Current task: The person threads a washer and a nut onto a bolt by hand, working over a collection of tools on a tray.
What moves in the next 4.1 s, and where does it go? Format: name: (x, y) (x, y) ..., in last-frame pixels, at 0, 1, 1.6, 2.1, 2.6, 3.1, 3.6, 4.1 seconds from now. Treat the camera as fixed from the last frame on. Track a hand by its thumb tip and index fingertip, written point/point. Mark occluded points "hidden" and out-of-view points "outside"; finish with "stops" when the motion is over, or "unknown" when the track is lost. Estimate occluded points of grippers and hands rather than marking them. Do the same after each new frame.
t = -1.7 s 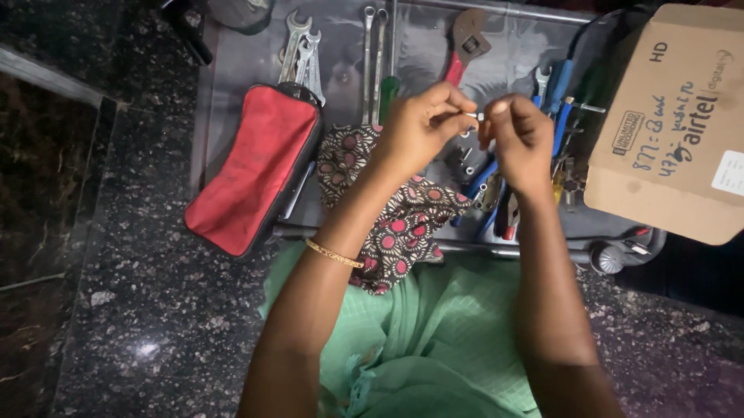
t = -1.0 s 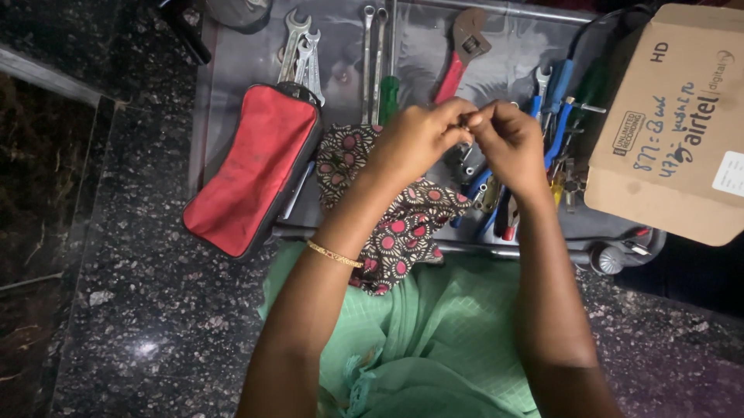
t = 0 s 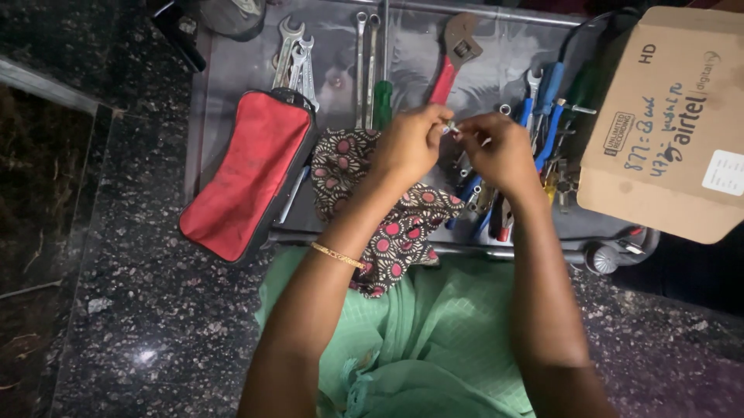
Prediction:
left hand: (440, 125)/(448, 110) (422, 285)/(416, 278) (346, 247)/(337, 245) (323, 193)/(316, 198) (493, 169)/(483, 175) (468, 191)/(466, 190) (482, 195)/(478, 184) (478, 207)/(474, 204)
right hand: (463, 137)/(464, 126) (472, 146)/(472, 136) (473, 152)/(474, 141) (474, 161)/(472, 151) (466, 151)/(468, 139) (481, 120)/(483, 113) (478, 119)/(475, 110) (477, 117)/(475, 108)

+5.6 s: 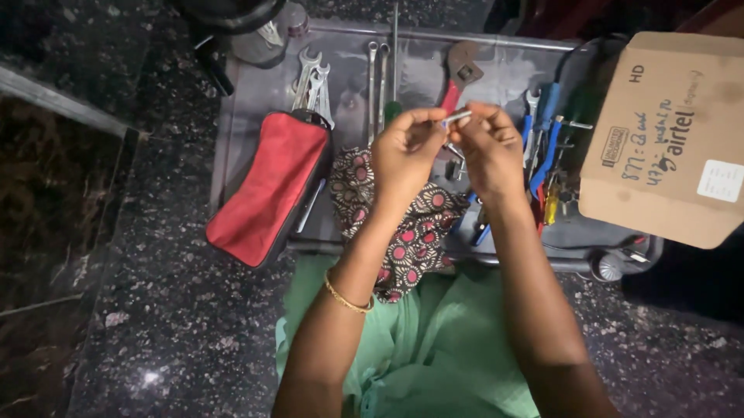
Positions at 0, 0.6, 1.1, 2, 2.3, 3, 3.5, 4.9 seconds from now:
small steel nut: (468, 114) (464, 117) (470, 119) (462, 121) (468, 117) (463, 117) (463, 118) (456, 124)
left hand: (442, 127)/(440, 113) (430, 116)/(432, 102) (435, 122)/(436, 109) (429, 133)/(435, 118) (430, 131)/(433, 118) (434, 124)/(436, 112) (434, 124)/(437, 111) (439, 132)/(443, 122)
right hand: (470, 119)/(469, 106) (468, 123)/(467, 110) (469, 124)/(467, 106) (463, 125)/(464, 114) (479, 116)/(475, 107) (472, 123)/(467, 111) (472, 123)/(467, 113) (466, 130)/(461, 123)

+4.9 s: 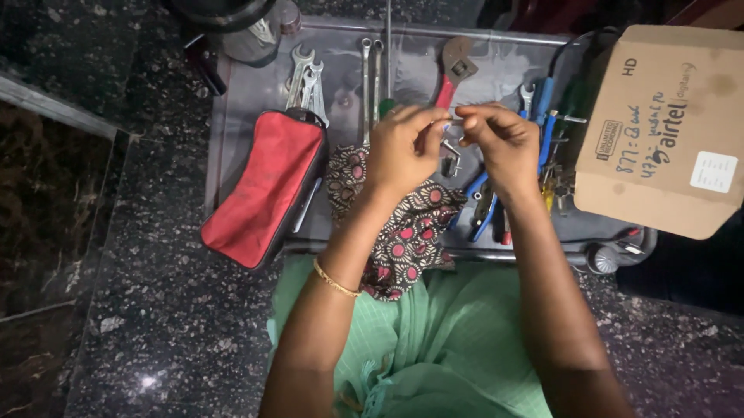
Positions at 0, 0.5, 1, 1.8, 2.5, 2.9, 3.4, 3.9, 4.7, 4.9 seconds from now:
long steel bolt: (451, 115) (448, 139) hidden hidden hidden hidden (450, 178) stops
slim silver bolt: hidden hidden hidden hidden hidden hidden hidden (457, 149) (455, 127) (454, 122)
small steel nut: (457, 114) (469, 136) hidden hidden hidden hidden hidden hidden hidden hidden
left hand: (440, 121)/(445, 111) (451, 139)/(448, 134) (435, 183)/(434, 182) (448, 154)/(446, 151) (450, 164)/(453, 157) (449, 164)/(447, 155) (433, 217)/(427, 203) (437, 155)/(457, 118) (440, 129)/(443, 118) (438, 124)/(441, 113)
right hand: (468, 119)/(462, 113) (472, 141)/(469, 121) (480, 166)/(476, 153) (493, 178)/(497, 170) (541, 129)/(527, 121) (486, 144)/(500, 138) (467, 154)/(462, 156) (462, 156)/(455, 158) (480, 127)/(472, 120) (476, 129)/(473, 112)

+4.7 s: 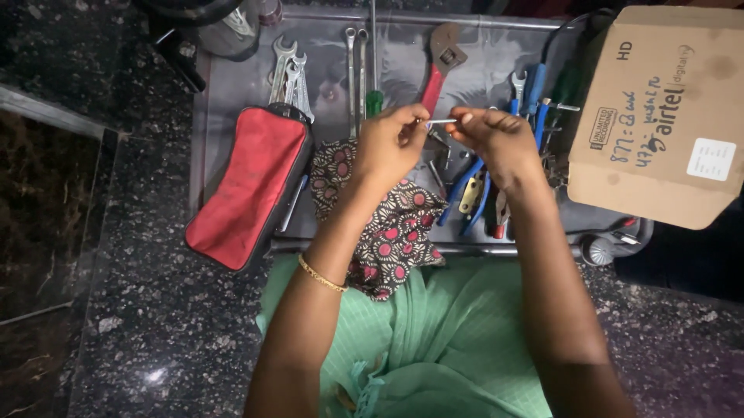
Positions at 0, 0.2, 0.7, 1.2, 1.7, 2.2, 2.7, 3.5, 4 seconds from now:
slim silver bolt: (439, 122) (438, 117) (434, 143) (437, 139) (435, 139) (440, 118) (443, 116) (451, 113) (449, 120)
left hand: (423, 125)/(426, 113) (422, 119)/(424, 108) (426, 146)/(424, 143) (411, 175)/(416, 158) (424, 152)/(423, 152) (433, 124)/(433, 110) (440, 122)/(439, 109) (440, 119)/(443, 109) (443, 123)/(443, 115)
right hand: (465, 121)/(457, 114) (460, 124)/(458, 105) (478, 108)/(479, 97) (472, 116)/(465, 111) (476, 116)/(469, 109) (462, 119)/(458, 106) (466, 113)/(466, 103) (466, 113)/(466, 95) (466, 114)/(462, 115)

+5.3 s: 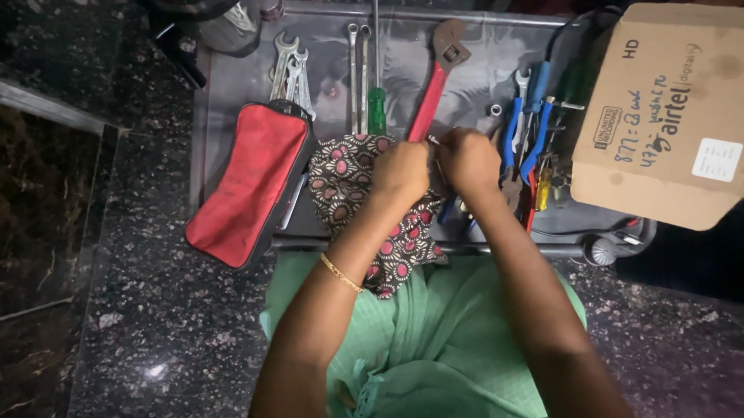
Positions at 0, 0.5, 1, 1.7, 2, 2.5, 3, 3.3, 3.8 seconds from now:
slim silver bolt: hidden (438, 130) (446, 124) (442, 114) (445, 118) (440, 115) (431, 102) (441, 106) (440, 113)
silver hex nut: hidden (447, 133) (453, 124) (448, 117) (454, 119) (452, 118) (469, 110) (464, 108) (464, 107)
left hand: (421, 166)/(421, 160) (431, 135)/(436, 111) (442, 123)/(445, 107) (437, 113)/(444, 109) (437, 118)/(441, 112) (428, 111)/(432, 112) (419, 101)/(424, 100) (426, 102)/(430, 99) (428, 111)/(431, 108)
right hand: (442, 145)/(446, 140) (451, 138)/(453, 134) (456, 121)/(449, 128) (451, 126)/(451, 117) (453, 131)/(454, 118) (449, 132)/(454, 111) (462, 122)/(468, 103) stops

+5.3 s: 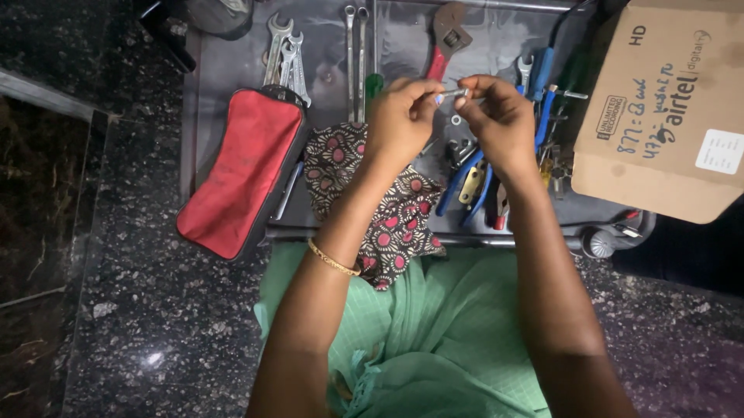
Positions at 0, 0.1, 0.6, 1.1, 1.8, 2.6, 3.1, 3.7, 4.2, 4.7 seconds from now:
right hand: (458, 103)/(462, 86) (457, 102)/(463, 85) (455, 109)/(463, 89) (457, 106)/(464, 93) (464, 100)/(458, 92) (453, 112)/(459, 89) (475, 96)/(473, 95) (436, 131)/(442, 123) (457, 104)/(457, 94) (452, 111)/(458, 92)

